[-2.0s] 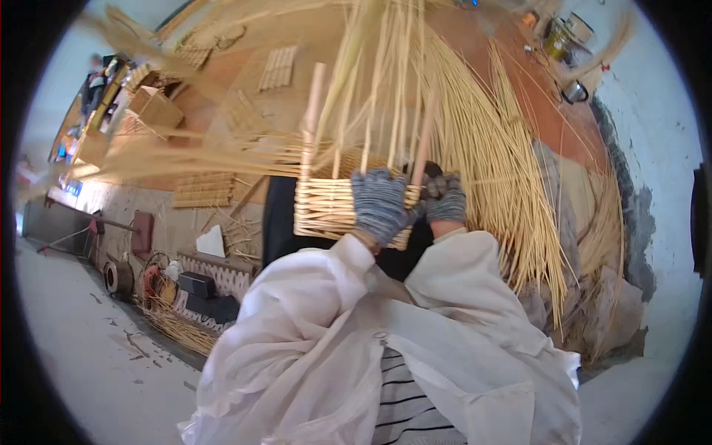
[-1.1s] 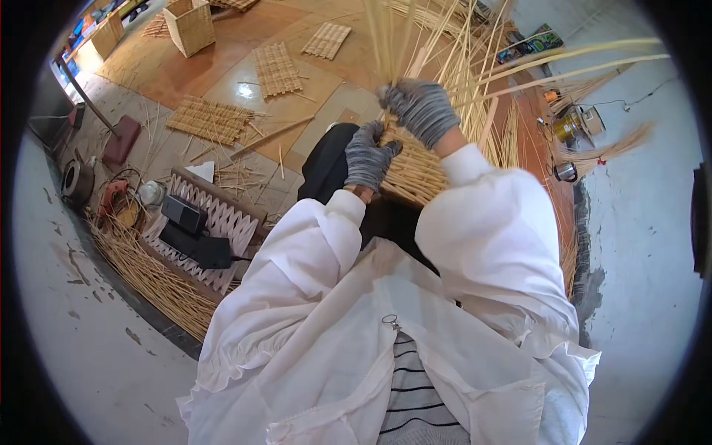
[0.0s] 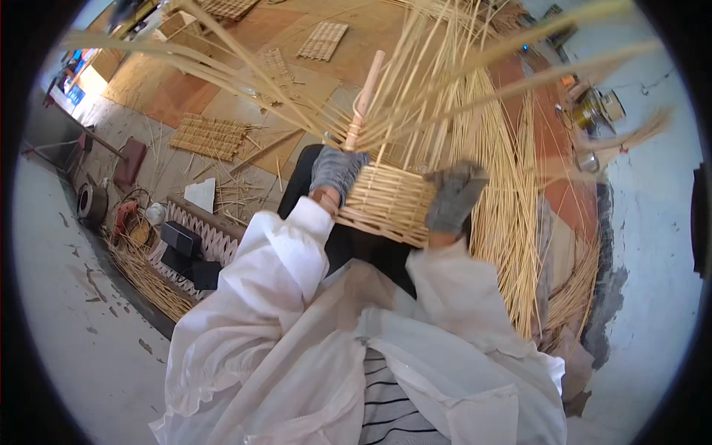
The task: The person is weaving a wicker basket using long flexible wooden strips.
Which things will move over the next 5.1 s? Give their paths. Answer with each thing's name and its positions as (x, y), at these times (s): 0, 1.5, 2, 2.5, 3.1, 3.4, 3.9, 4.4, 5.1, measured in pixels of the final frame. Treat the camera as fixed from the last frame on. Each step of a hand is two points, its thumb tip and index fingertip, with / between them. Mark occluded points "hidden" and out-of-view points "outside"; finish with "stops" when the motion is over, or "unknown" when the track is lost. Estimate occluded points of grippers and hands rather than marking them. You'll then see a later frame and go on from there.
partly woven wicker basket: (387, 200) (403, 205) (395, 195) (402, 196) (410, 205) (404, 202) (396, 203) (413, 203) (402, 208)
left hand: (370, 155)/(346, 159) (442, 169)/(409, 162) (372, 177)/(355, 161) (369, 176)/(355, 162) (389, 188)/(392, 174) (407, 186)/(415, 165) (417, 193)/(417, 165) (446, 140)/(448, 134) (476, 211)/(466, 180)
right hand: (485, 173)/(467, 152) (484, 182)/(475, 173) (391, 123)/(392, 121) (404, 116)/(406, 116) (441, 185)/(437, 176) (450, 205)/(453, 193) (430, 118)/(432, 109) (506, 175)/(503, 166) (525, 204)/(523, 185)

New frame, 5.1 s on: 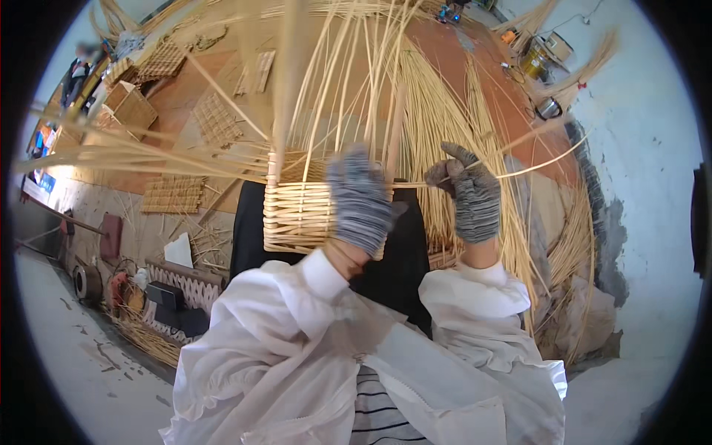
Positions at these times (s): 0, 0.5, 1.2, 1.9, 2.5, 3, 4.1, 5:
partly woven wicker basket: (326, 215) (333, 211) (342, 219) (321, 206) (324, 207) (333, 210) (333, 213) (335, 201)
left hand: (405, 195)/(384, 167) (346, 166)/(354, 165) (296, 201)/(277, 186) (301, 188)/(285, 172) (303, 173)/(280, 172) (342, 237)/(345, 206) (369, 174)/(338, 174) (300, 196)/(288, 169)
right hand: (449, 172)/(444, 152) (387, 168)/(387, 168) (395, 171)/(407, 171) (335, 173)/(338, 174) (333, 106)/(336, 98) (422, 168)/(402, 165) (450, 153)/(434, 156) (379, 157)/(381, 159)

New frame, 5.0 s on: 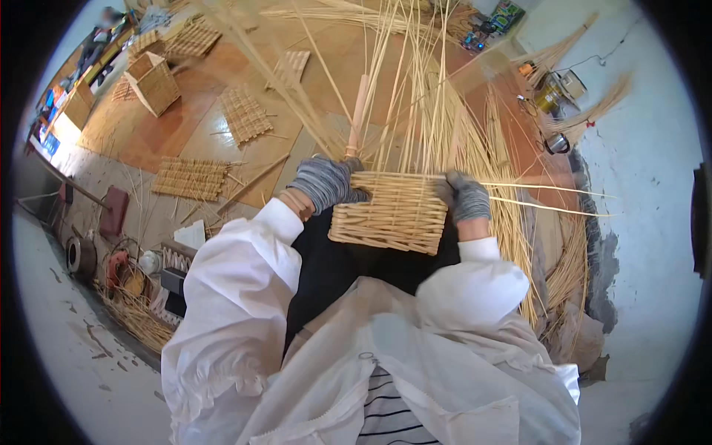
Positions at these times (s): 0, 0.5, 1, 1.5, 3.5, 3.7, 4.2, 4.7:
partly woven wicker basket: (392, 208) (391, 217) (388, 219) (404, 217) (382, 214) (392, 215) (403, 215) (388, 221)
left hand: (362, 199)/(347, 173) (405, 214)/(391, 178) (443, 218)/(429, 180) (423, 219)/(407, 185) (361, 171)/(330, 170) (362, 185)/(345, 175) (414, 158)/(400, 158) (424, 179)/(400, 177)
right hand: (434, 173)/(435, 175) (408, 119)/(409, 116) (461, 146)/(468, 134) (456, 192)/(452, 182) (426, 125)/(419, 123) (463, 170)/(460, 172) (466, 181)/(465, 177) (481, 167)/(485, 160)

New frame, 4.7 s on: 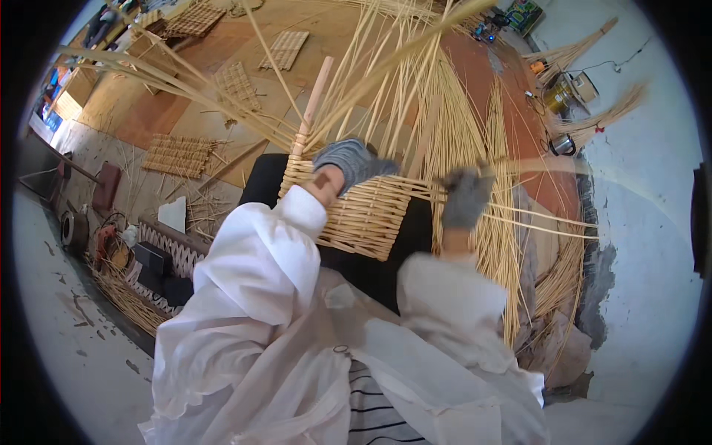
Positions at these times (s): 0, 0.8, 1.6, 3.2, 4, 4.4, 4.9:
partly woven wicker basket: (348, 206) (350, 195) (345, 199) (362, 202) (344, 210) (356, 206) (353, 195)
left hand: (391, 164)/(368, 159) (319, 178)/(305, 157) (308, 175)/(296, 157) (390, 115)/(387, 105) (417, 218)/(397, 178) (422, 172)/(409, 171) (481, 206)/(478, 198)
right hand: (461, 156)/(467, 148) (359, 126)/(358, 126) (419, 147)/(418, 132) (452, 150)/(453, 144) (475, 189)/(472, 190) (493, 181)/(484, 173) (428, 165)/(423, 159)

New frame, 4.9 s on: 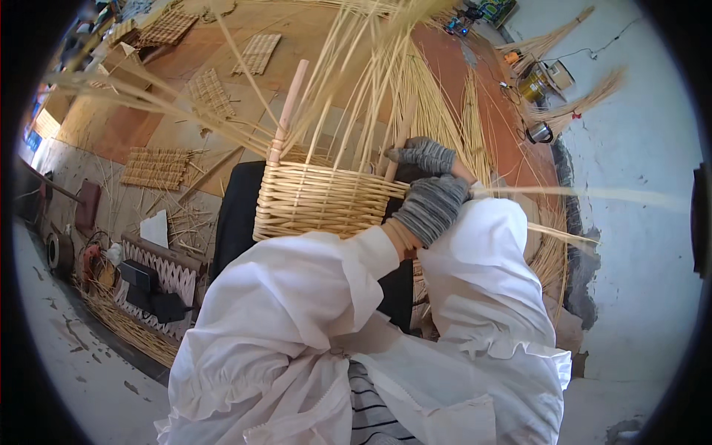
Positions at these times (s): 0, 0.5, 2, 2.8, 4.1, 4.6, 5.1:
left hand: (455, 200)/(451, 193) (359, 159)/(356, 155) (295, 167)/(279, 148) (296, 155)/(275, 158) (355, 187)/(335, 172) (300, 167)/(293, 145) (294, 169)/(286, 147)
right hand: (397, 164)/(393, 159) (391, 160)/(388, 164) (375, 155)/(367, 159) (389, 124)/(379, 120) (407, 123)/(404, 121) (315, 135)/(326, 134) (346, 145)/(340, 143)

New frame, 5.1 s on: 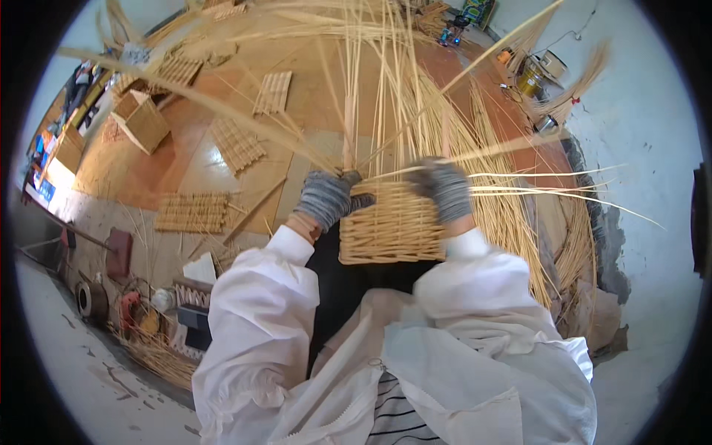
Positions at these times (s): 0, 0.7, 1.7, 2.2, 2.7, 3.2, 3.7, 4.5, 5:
partly woven wicker basket: (392, 220) (398, 237) (398, 238) (405, 234) (393, 224) (399, 232) (385, 233) (400, 234) (394, 234)
left hand: (368, 199)/(354, 179) (400, 198)/(383, 200) (444, 192)/(425, 190) (415, 217)/(400, 205) (350, 212)/(341, 201) (355, 194)/(344, 185) (353, 183)/(352, 194) (417, 187)/(397, 187) (430, 220)/(414, 196)
right hand: (419, 172)/(412, 171) (445, 193)/(446, 192) (458, 147)/(467, 128) (453, 209)/(459, 192) (310, 220)/(319, 214) (429, 191)/(423, 192) (434, 159)/(429, 150) (447, 182)/(445, 177) (496, 204)/(493, 191)

